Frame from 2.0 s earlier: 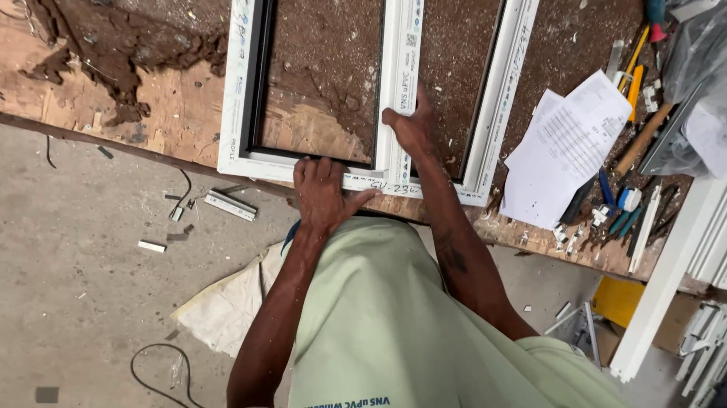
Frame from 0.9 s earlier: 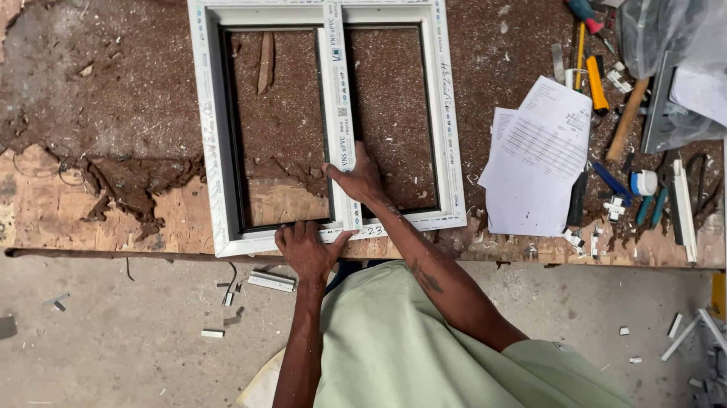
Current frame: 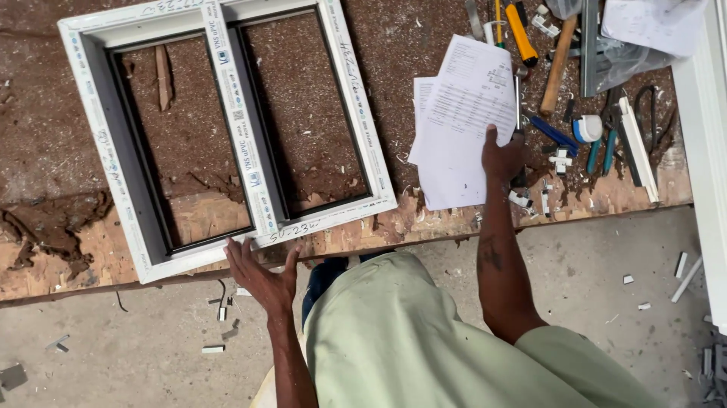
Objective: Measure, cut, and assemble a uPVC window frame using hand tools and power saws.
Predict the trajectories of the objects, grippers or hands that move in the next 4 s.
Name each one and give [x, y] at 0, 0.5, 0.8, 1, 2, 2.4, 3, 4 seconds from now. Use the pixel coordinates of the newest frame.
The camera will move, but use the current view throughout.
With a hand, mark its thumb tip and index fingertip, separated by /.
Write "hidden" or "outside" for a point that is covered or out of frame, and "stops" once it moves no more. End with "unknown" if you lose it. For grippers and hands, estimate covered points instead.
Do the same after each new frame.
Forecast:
printed paper sheets: [463, 122] [465, 123] [476, 133] [465, 123] [428, 142] outside outside outside
left hand: [298, 249]/[248, 240] [333, 276]/[316, 272] [351, 276]/[335, 269] [359, 269]/[343, 262] [292, 337]/[278, 330] outside outside outside
right hand: [492, 128]/[518, 135] [509, 119]/[514, 113] [517, 136]/[520, 123] [505, 139]/[519, 124] [441, 193]/[455, 169] outside outside outside

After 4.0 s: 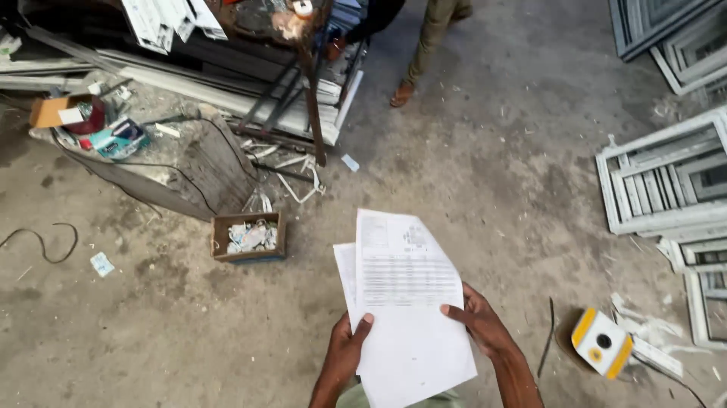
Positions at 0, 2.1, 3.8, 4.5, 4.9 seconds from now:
printed paper sheets: [407, 304] outside hidden hidden hidden
left hand: [370, 312]/[374, 307] outside outside outside outside
right hand: [441, 307]/[443, 282] [374, 117]/[375, 131] outside unknown

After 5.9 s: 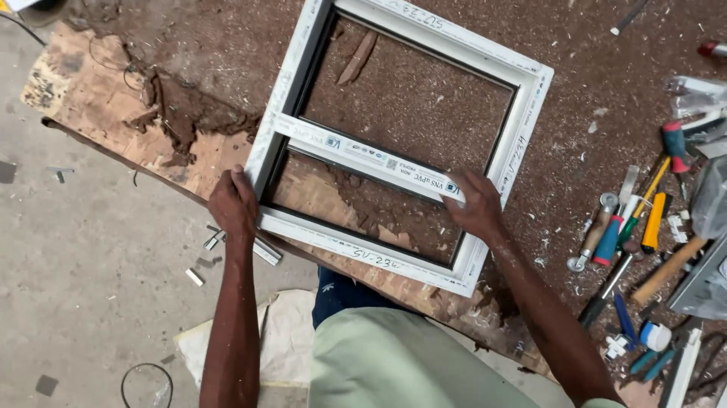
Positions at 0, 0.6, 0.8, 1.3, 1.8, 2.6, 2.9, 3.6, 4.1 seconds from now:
white uPVC window frame: [395, 138] [458, 145] [447, 148] [480, 166] [465, 195] [456, 203] [537, 213] [544, 278] [463, 292]
white uPVC mullion bar: [386, 163] [395, 165] [398, 166] [385, 164] [391, 164] [376, 165] [415, 183] [398, 208] [398, 208]
chisel with red and teal handle: [613, 227] [613, 227] [613, 227] [613, 227] [613, 227] [613, 227] [613, 227] [613, 227] [681, 212]
left hand: [237, 167]/[242, 176] [479, 297]/[463, 265] [473, 292]/[463, 271] [470, 281]/[460, 267] [473, 278]/[471, 274] [463, 274]/[464, 271] [470, 279]/[465, 277] [478, 311]/[459, 311] [494, 302]/[460, 289]
right hand: [444, 196]/[450, 175] [421, 193]/[443, 175] [418, 193]/[442, 174] [408, 186]/[431, 171] [411, 183]/[435, 166] [399, 186]/[421, 165] [467, 207]/[481, 175] [606, 260]/[613, 241] [686, 232]/[695, 224]

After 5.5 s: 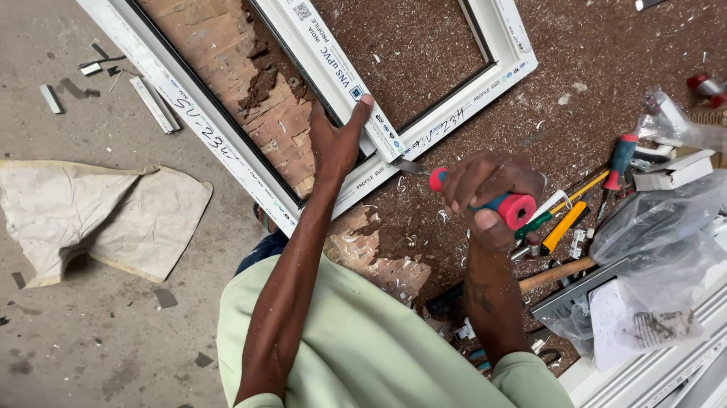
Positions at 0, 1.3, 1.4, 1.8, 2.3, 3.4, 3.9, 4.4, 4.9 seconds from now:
white uPVC window frame: [324, 57] [338, 63] [331, 60] [314, 48] [320, 65] [330, 68] [327, 70] [332, 65] [298, 29]
white uPVC mullion bar: [309, 34] [321, 51] [321, 51] [321, 51] [319, 55] [320, 60] [316, 61] [313, 55] [270, 21]
chisel with red and teal handle: [466, 188] [444, 152] [452, 152] [421, 119] [456, 180] [440, 152] [436, 138] [439, 126] [549, 151]
left hand: [368, 103]/[342, 102] [369, 152]/[352, 156] [369, 154]/[350, 153] [352, 142]/[334, 138] [369, 134]/[346, 140] [356, 127]/[325, 128] [356, 125]/[326, 127] [359, 127]/[329, 128] [343, 124]/[312, 115]
right hand: [481, 213]/[481, 203] [449, 166]/[451, 154] [450, 155]/[452, 145] [407, 88]/[409, 94] [475, 205]/[466, 186] [427, 138]/[440, 139] [410, 116]/[429, 118] [385, 78]/[400, 82] [608, 114]/[582, 125]

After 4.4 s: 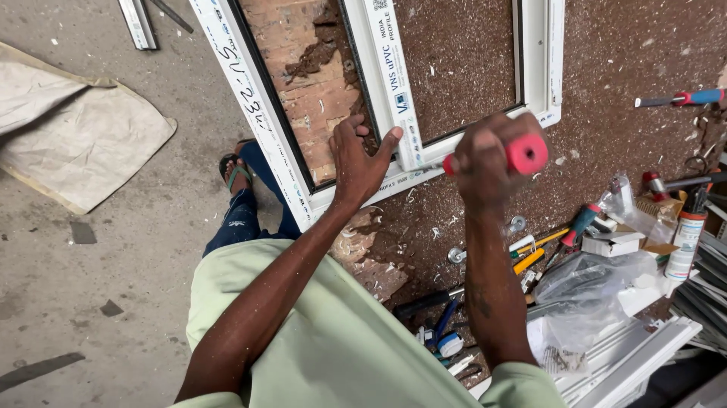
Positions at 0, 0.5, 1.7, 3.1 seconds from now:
white uPVC window frame: [392, 62] [373, 15] outside outside
white uPVC mullion bar: [386, 51] [363, 3] outside outside
chisel with red and teal handle: [479, 161] [554, 202] [566, 173] [566, 173]
left hand: [401, 135]/[362, 121] [387, 126]/[355, 106] outside outside
right hand: [470, 113]/[477, 119] [626, 203]/[603, 206] outside outside

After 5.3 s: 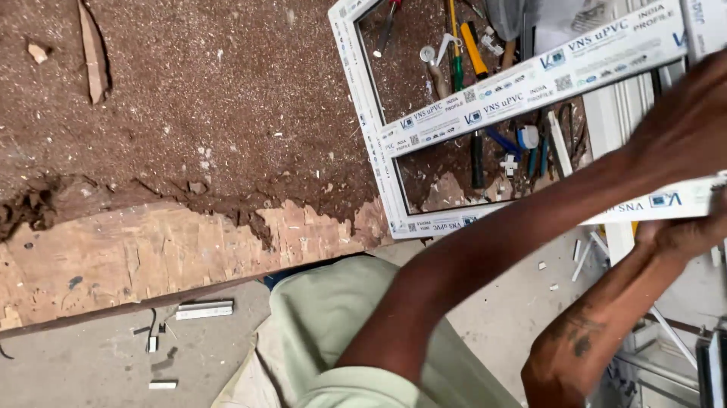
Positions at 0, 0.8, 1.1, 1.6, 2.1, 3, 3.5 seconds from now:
white uPVC window frame: hidden [494, 96] [424, 82] [266, 94] [231, 129] [222, 118] [213, 126]
white uPVC mullion bar: hidden [491, 117] [437, 120] [284, 129] [255, 189] [243, 189] [239, 188]

